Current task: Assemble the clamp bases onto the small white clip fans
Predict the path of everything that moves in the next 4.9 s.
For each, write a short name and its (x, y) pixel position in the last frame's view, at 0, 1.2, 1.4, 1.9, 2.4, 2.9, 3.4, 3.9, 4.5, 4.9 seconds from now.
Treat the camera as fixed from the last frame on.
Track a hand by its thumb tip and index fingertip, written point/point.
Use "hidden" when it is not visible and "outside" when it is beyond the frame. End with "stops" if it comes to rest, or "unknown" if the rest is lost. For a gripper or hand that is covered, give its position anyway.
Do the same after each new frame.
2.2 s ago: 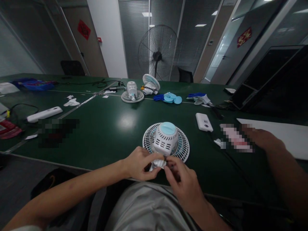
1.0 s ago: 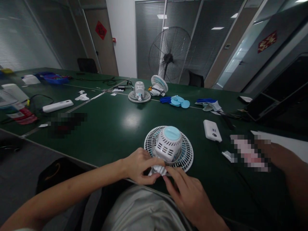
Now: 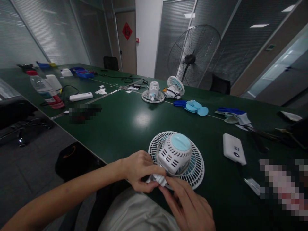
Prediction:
white fan head with blue rear cap: (176, 158) (179, 128) (177, 127) (179, 125) stops
left hand: (157, 184)/(167, 176) (169, 145)/(172, 139) (170, 144)/(173, 139) (174, 141)/(177, 136) (174, 141)/(177, 135) (173, 140)/(176, 135) stops
right hand: (168, 192)/(163, 182) (174, 145)/(172, 143) (175, 138)/(171, 145) (180, 137)/(175, 144) (177, 143)/(176, 139) (176, 142)/(177, 137) (175, 137)/(173, 142) (178, 137)/(176, 140) (179, 136)/(173, 146) (174, 141)/(174, 137)

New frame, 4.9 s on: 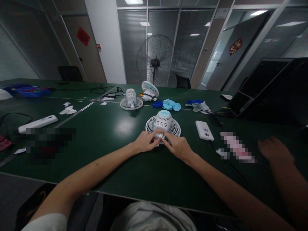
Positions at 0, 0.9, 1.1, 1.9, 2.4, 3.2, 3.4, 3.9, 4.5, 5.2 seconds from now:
white fan head with blue rear cap: (163, 125) (163, 126) (163, 126) (153, 125) (99, 110) (102, 106) stops
left hand: (161, 140)/(163, 133) (160, 141)/(163, 134) (160, 141)/(163, 134) (143, 132)/(144, 128) (99, 119)/(95, 114) (134, 108)/(132, 104) (130, 107)/(127, 105) (128, 105)/(125, 101) (131, 103)/(130, 99) (130, 104)/(129, 100)
right hand: (163, 141)/(162, 137) (164, 136)/(163, 142) (164, 142)/(164, 136) (170, 134)/(167, 141) (168, 135)/(166, 143) (166, 136)/(164, 144) (166, 136)/(164, 144) (166, 136)/(164, 144) (166, 136)/(164, 144) (155, 152)/(153, 139)

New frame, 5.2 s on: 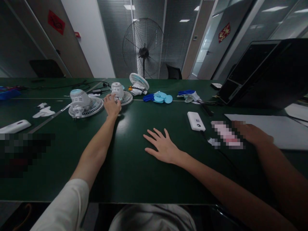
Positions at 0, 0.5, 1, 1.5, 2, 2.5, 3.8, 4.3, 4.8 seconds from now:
white fan head without rear cap: (119, 94) (119, 94) (134, 103) (154, 120) (156, 127) (155, 126) (153, 131) stops
small light blue knob: hidden (130, 114) (130, 114) (150, 138) (157, 140) (175, 122) (158, 131) stops
left hand: (118, 100)/(115, 95) (117, 102)/(117, 100) (129, 111)/(128, 110) (148, 131)/(145, 130) (147, 140)/(145, 129) (142, 147)/(145, 138) (143, 145)/(145, 141) (148, 151)/(151, 145) (152, 148)/(155, 142)

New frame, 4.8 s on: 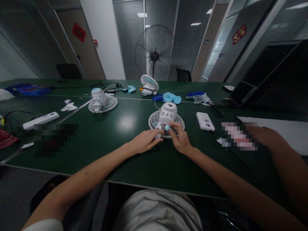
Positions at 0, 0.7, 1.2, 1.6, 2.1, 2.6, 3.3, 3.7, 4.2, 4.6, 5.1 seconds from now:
small light blue knob: (167, 128) (167, 126) (165, 127) (166, 127) (166, 126) (163, 128) (161, 128) (160, 129) (162, 128) stops
left hand: (162, 141)/(164, 136) (160, 139)/(164, 136) (159, 138)/(162, 133) (159, 136)/(162, 132) (160, 136)/(156, 124) (161, 138)/(156, 124) (162, 141)/(157, 124) (155, 127)/(155, 123) (157, 133)/(159, 131) stops
right hand: (170, 131)/(169, 126) (171, 128)/(168, 125) (170, 129)/(169, 128) (171, 129)/(170, 128) (171, 129)/(170, 127) (169, 131)/(167, 129) (166, 130)/(165, 129) (165, 131)/(165, 130) (165, 132)/(165, 132) (165, 133)/(165, 132) (166, 132)/(165, 126)

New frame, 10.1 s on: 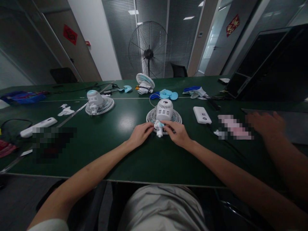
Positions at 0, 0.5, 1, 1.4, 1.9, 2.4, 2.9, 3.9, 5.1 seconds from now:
left hand: (154, 129)/(156, 128) (154, 129)/(156, 128) (154, 130)/(157, 129) (154, 130)/(157, 129) (152, 131)/(157, 129) (152, 132)/(159, 131) (152, 134)/(158, 133) stops
right hand: (165, 128)/(161, 123) (165, 127)/(161, 123) (165, 127)/(164, 128) (166, 129)/(163, 123) (165, 129)/(161, 123) (164, 127)/(165, 129) (168, 129)/(164, 128) (166, 126)/(167, 132) (167, 129)/(164, 124)

